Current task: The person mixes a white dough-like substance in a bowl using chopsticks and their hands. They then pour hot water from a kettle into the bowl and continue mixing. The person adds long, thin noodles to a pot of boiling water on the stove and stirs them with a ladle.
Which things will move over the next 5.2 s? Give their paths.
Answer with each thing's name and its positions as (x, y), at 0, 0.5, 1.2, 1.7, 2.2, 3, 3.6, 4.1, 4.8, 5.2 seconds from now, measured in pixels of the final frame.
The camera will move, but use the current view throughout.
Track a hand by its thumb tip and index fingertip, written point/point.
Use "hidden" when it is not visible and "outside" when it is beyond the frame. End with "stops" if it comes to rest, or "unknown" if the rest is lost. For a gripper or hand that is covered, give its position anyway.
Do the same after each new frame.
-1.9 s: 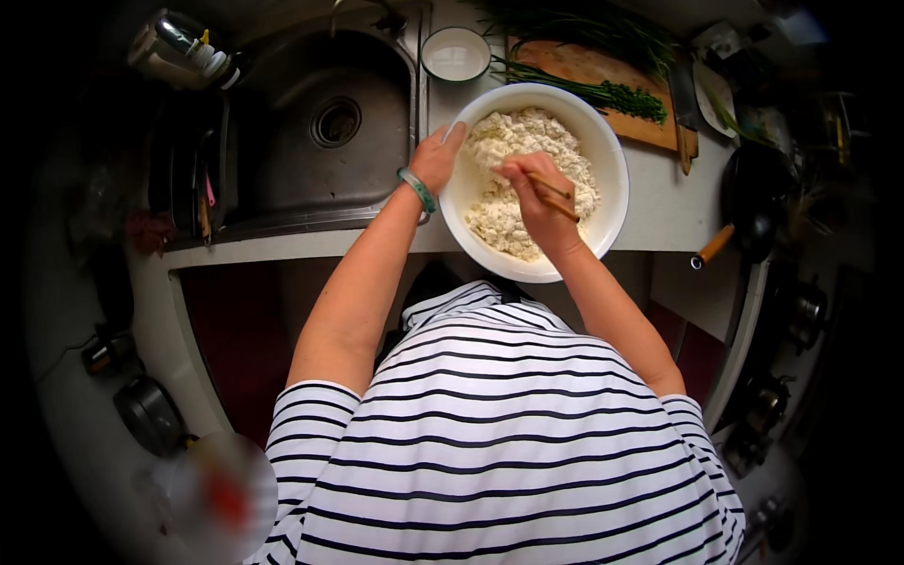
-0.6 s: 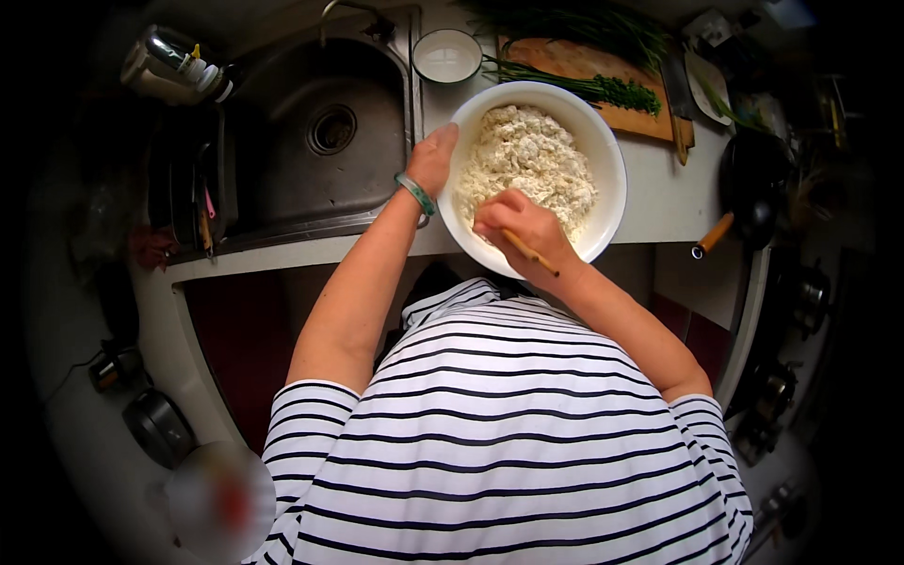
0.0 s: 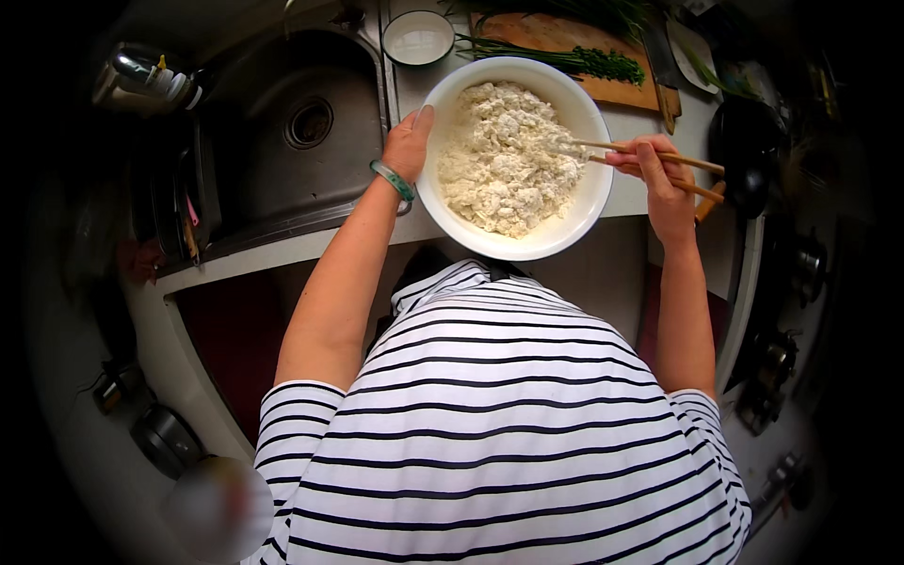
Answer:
pair of wooden chopsticks: (643, 161) (623, 226) (620, 169) (563, 176) (495, 249) (475, 248) (452, 242) (451, 222) (442, 201) (409, 179)
left hand: (431, 109)/(441, 113) (437, 114)/(440, 110) (436, 115)/(437, 113) (501, 173)/(525, 193) (503, 210)/(525, 219) (484, 235)/(494, 227) (457, 238)/(470, 230) (453, 221)/(469, 218) (408, 223)/(427, 214) (364, 217)/(382, 221)
right hand: (635, 149)/(622, 151) (618, 207)/(608, 215) (623, 143)/(605, 148) (541, 162)/(544, 165) (523, 259)/(521, 226) (507, 203)/(504, 195) (517, 166)/(512, 163) (515, 162)/(502, 151) (517, 148)/(512, 147) (527, 145)/(526, 141)

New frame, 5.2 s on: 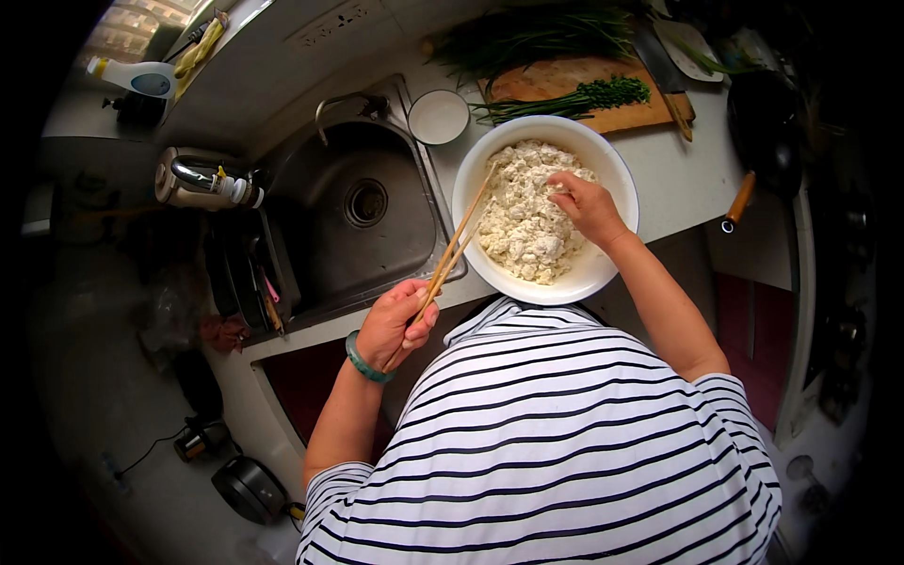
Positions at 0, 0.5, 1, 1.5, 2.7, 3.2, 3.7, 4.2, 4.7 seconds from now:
pair of wooden chopsticks: (452, 250) (474, 248) (476, 237) (483, 235) (513, 151) (524, 166) (331, 234) (331, 267) (332, 242)
left hand: (420, 287)/(436, 288) (455, 271)/(462, 279) (459, 266)/(466, 271) (462, 263)/(468, 269) (510, 230)/(504, 221) (492, 231)/(489, 226) (366, 249)/(373, 245) (349, 265)/(353, 263) (357, 258)/(370, 265)
right hand: (553, 195)/(552, 191) (549, 202)/(540, 200) (555, 206)/(543, 200) (566, 211)/(557, 199) (529, 224)/(530, 190) (514, 227)/(514, 195) (503, 231)/(500, 194) (503, 224)/(500, 193) (500, 216)/(491, 207)

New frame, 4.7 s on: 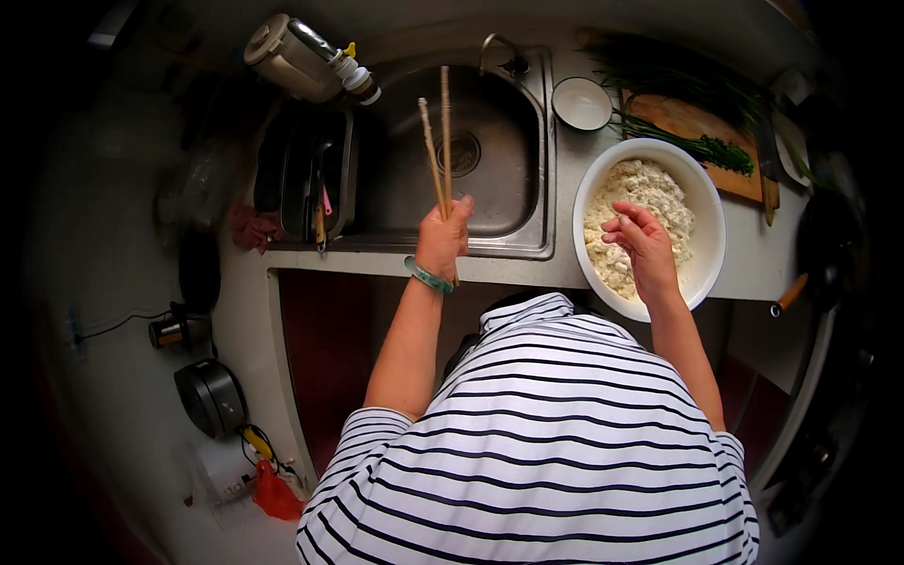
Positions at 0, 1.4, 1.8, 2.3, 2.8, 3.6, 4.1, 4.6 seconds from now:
pair of wooden chopsticks: (442, 172) (636, 237) (617, 203) (629, 234) (647, 257) (578, 100) (592, 109) (597, 117)
left hand: (463, 198)/(471, 211) (585, 259)/(579, 255) (568, 232)/(553, 237) (594, 260)/(583, 267) (582, 276)/(585, 279) (547, 131)/(556, 112) (554, 148)/(553, 116) (548, 168)/(538, 130)
right hand: (623, 217)/(614, 206) (707, 216)/(703, 214) (710, 210)/(697, 208) (683, 205)/(669, 188) (719, 215)/(713, 210) (680, 249)/(672, 242) (678, 240)/(677, 225) (649, 261)/(645, 229)

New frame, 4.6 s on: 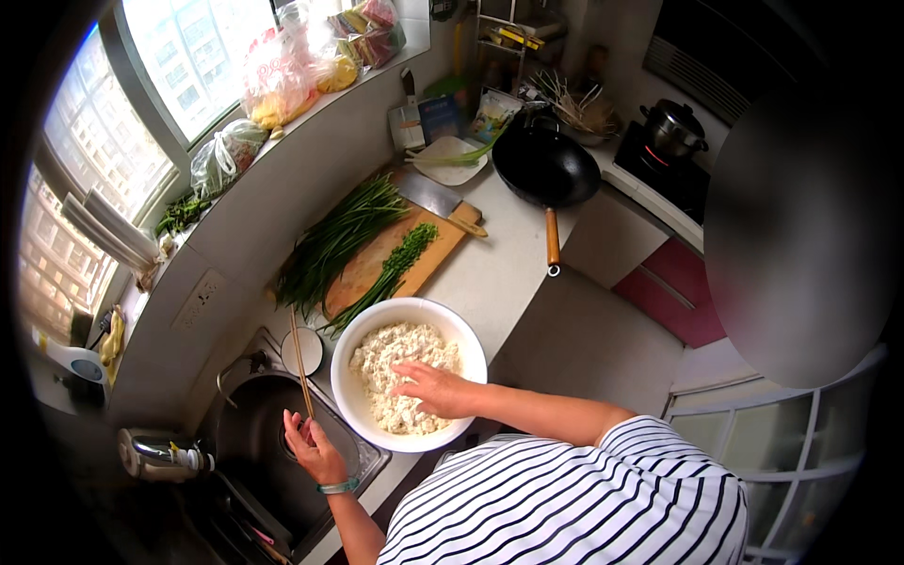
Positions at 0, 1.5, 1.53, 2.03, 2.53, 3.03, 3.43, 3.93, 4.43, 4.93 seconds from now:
small steel pot with spout and lid: hidden (591, 87) (591, 87) (591, 87) (591, 87) (590, 86) (589, 89) (589, 84) (593, 83) (616, 57)
left hand: (312, 427)/(285, 413) (631, 98)/(628, 97) (631, 95)/(628, 95) (593, 80)/(588, 81) (578, 107)/(573, 108) (584, 107)/(577, 106) (579, 108)/(574, 108) (575, 97)/(576, 98) (577, 94)/(577, 96) (601, 63)/(601, 67)
right hand: (420, 399)/(393, 389) (700, 199)/(693, 196) (700, 197)/(694, 195) (693, 158)/(687, 157) (685, 142)/(679, 142) stops

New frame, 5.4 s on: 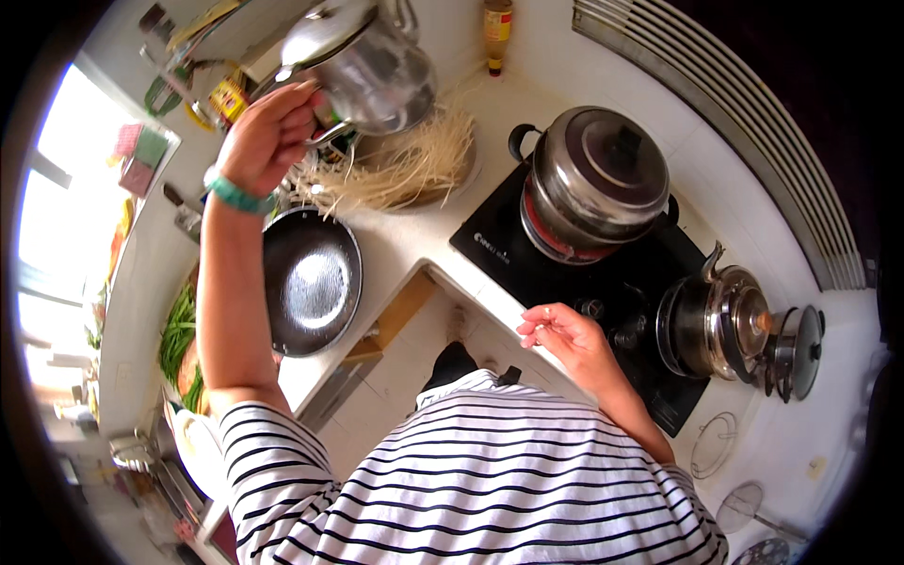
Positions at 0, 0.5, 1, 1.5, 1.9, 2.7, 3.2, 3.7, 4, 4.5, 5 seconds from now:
small steel pot with spout and lid: (364, 68) (171, 463) (187, 537) (186, 536) (176, 519) (166, 507) (175, 519) (180, 526) (166, 512) (159, 497) (171, 514)
left hand: (303, 83)/(314, 101) (194, 464)/(210, 468) (210, 548)/(218, 547) (209, 550)/(218, 553) (199, 536)/(208, 540) (184, 520)/(193, 525) (194, 534)/(200, 539) (200, 541)/(206, 545) (185, 524)/(192, 529) (175, 506)/(181, 511) (185, 525)/(193, 530)
right hand: (539, 332)/(525, 319) (404, 400)/(389, 395) (253, 473)/(247, 470) (212, 473)/(212, 475) (205, 465)/(205, 466) (200, 465)/(200, 464) (197, 469)/(199, 469) (196, 473)/(198, 473) (196, 469)/(198, 469) (196, 460)/(197, 460) (196, 469)/(196, 468)

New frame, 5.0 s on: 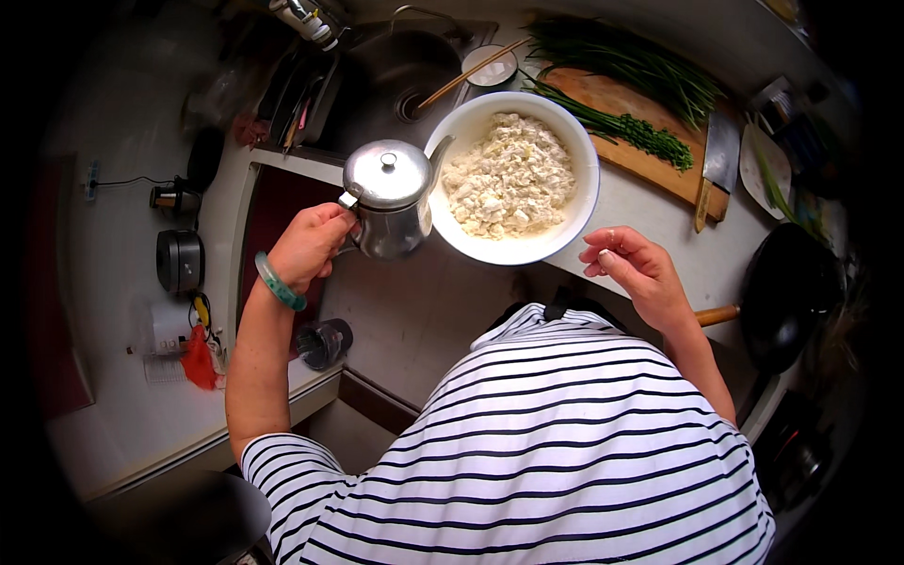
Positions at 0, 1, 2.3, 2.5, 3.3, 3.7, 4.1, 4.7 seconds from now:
small steel pot with spout and lid: (390, 196) (433, 207) (404, 206) (420, 183) (462, 180) (431, 199) (412, 188) (408, 187)
left hand: (354, 210)/(356, 229) (389, 222)/(391, 238) (364, 224)/(370, 243) (384, 195)/(384, 217) (419, 189)/(420, 208) (388, 214)/(387, 232) (374, 201)/(377, 219) (369, 194)/(368, 214)
right hand: (604, 255)/(587, 240) (620, 269)/(604, 254) (609, 261)/(593, 246) (622, 264)/(606, 249) (633, 267)/(616, 251) (614, 264)/(600, 249) (596, 274)/(582, 257) (581, 302)/(570, 282)

